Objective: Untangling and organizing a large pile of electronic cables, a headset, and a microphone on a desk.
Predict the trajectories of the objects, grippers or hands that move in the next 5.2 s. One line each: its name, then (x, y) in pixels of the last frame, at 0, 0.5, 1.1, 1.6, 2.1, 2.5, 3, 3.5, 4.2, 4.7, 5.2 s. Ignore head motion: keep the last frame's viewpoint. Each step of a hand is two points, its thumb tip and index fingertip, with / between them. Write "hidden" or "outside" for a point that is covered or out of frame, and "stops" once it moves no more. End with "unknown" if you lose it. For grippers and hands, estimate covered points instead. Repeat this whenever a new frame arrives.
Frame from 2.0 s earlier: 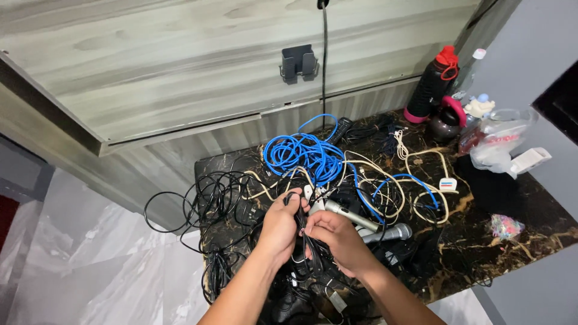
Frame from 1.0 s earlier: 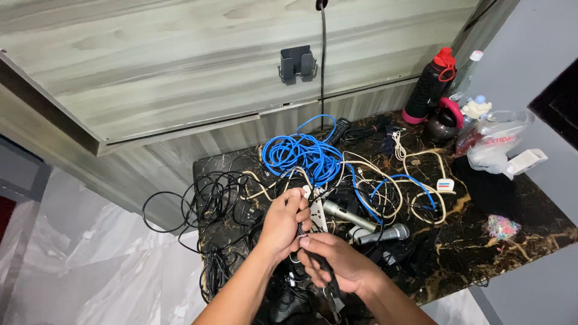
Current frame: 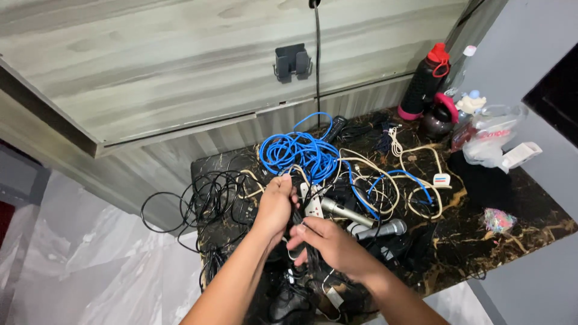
bundled black cable: (300, 226) (299, 230) (306, 233) (327, 231) (357, 211) (382, 181) (372, 139) (362, 128) stops
left hand: (288, 176)/(296, 186) (284, 173)/(291, 186) (302, 187)/(305, 205) (322, 180)/(334, 192) (343, 156)/(356, 177) (377, 169)/(370, 172) (338, 175)/(331, 169) (338, 186)/(330, 178) (327, 192)/(325, 192) (329, 209)/(324, 209) (328, 254)/(319, 254)
right hand: (299, 226)/(293, 237) (298, 229)/(294, 242) (300, 249)/(297, 251) (331, 225)/(334, 253) (363, 212)/(368, 237) (386, 171)/(375, 172) (373, 126)/(373, 122) (363, 118)/(368, 120) (375, 129)/(376, 123) (376, 160)/(372, 158) (357, 207)/(354, 207)

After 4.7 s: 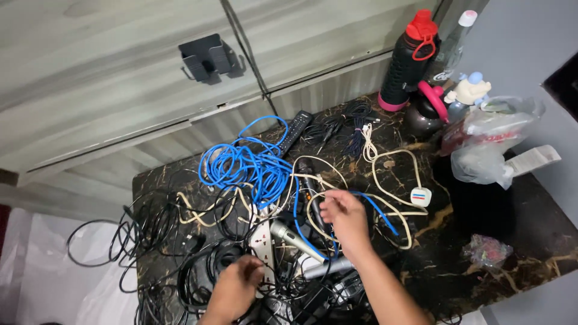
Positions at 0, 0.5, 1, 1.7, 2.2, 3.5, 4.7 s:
long loosely looped black cable: (133, 233) (133, 233) (133, 233) (133, 233) (133, 233) (133, 233) (63, 268)
left hand: (261, 270)/(258, 266) outside (218, 323)/(213, 312) outside outside/(197, 323) (138, 281)/(92, 269) outside
right hand: (328, 200)/(325, 196) (295, 270)/(292, 270) outside outside outside outside/(288, 314) (273, 306)/(277, 295)

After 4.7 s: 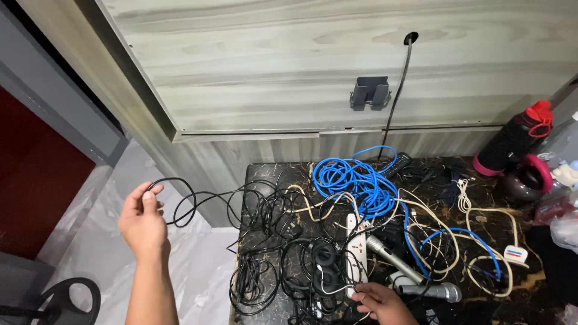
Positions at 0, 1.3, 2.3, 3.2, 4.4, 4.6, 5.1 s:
black Sony headphones: (313, 264) (313, 264) (307, 263) (296, 262) (376, 235) (376, 232) (372, 223)
long loosely looped black cable: (221, 204) (244, 208) stops
left hand: (150, 193)/(151, 185) (265, 264)/(244, 241) (300, 271)/(297, 248) (270, 257)/(276, 233) (280, 265)/(270, 247) (314, 266)/(309, 240) (367, 306)/(373, 292)
right hand: (362, 294)/(359, 289) (361, 309)/(359, 302) (384, 309)/(384, 301) (363, 279)/(364, 288) (421, 237)/(409, 229) (424, 235)/(403, 227) (405, 239)/(398, 225)

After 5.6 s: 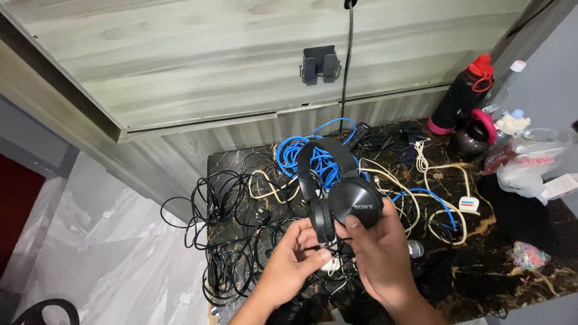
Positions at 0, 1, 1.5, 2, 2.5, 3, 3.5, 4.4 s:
black Sony headphones: (336, 191) (324, 197) (328, 197) (303, 199) (281, 215) (283, 229) (300, 232) (300, 232)
left hand: (327, 255)/(321, 223) (305, 232)/(300, 206) (308, 229)/(307, 209) (285, 213)/(290, 207) (268, 215)/(276, 212) (282, 235)/(280, 232) (326, 275)/(329, 267) (316, 255)/(320, 250)
right hand: (352, 217)/(357, 203) (341, 227)/(336, 217) (346, 226)/(331, 226) (330, 239)/(309, 239) (329, 239)/(320, 245) (340, 238)/(331, 239) (341, 235)/(329, 233) (364, 224)/(339, 195)

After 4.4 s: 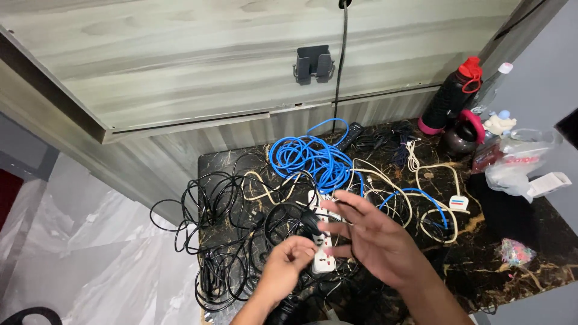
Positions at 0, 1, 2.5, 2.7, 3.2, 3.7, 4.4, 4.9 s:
short white cable: (323, 278) (323, 278) (323, 278) (323, 278) (323, 278) (323, 278) (323, 278) (329, 288)
left hand: (312, 254)/(315, 250) (273, 220)/(289, 219) (345, 288)/(351, 289) (323, 261)/(337, 265) (260, 233)/(277, 232) (243, 243)/(247, 251) (281, 268)/(263, 230) (290, 269)/(298, 263)
right hand: (359, 223)/(335, 195) (321, 282)/(315, 260) (357, 228)/(333, 212) (353, 234)/(343, 229) (341, 255)/(340, 233) (325, 258)/(323, 259) (329, 257)/(326, 255) (338, 254)/(336, 258)

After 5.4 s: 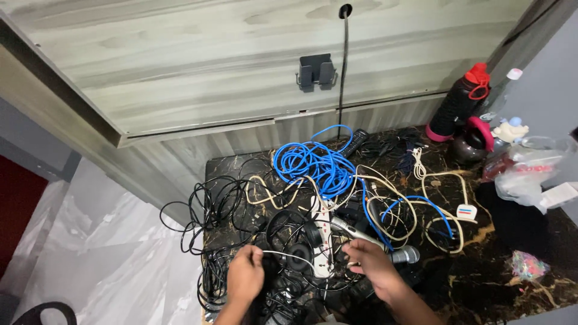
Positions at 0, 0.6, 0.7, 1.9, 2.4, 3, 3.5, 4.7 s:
short white cable: (303, 260) (279, 248) (278, 245) (264, 188) (295, 225) (341, 284) outside (293, 320)
left hand: (257, 249)/(256, 252) (269, 215)/(279, 223) (270, 210)/(281, 217) (281, 215)/(285, 217) (307, 238)/(307, 234) (319, 250)/(323, 249) (311, 258)/(318, 256) (279, 244)/(289, 244)
right hand: (346, 247)/(347, 255) (313, 253)/(321, 221) (305, 260)/(299, 237) (310, 196)/(303, 204) (310, 221)/(306, 224) (321, 227)/(315, 229) (311, 229)/(303, 231) (319, 240)/(311, 236)

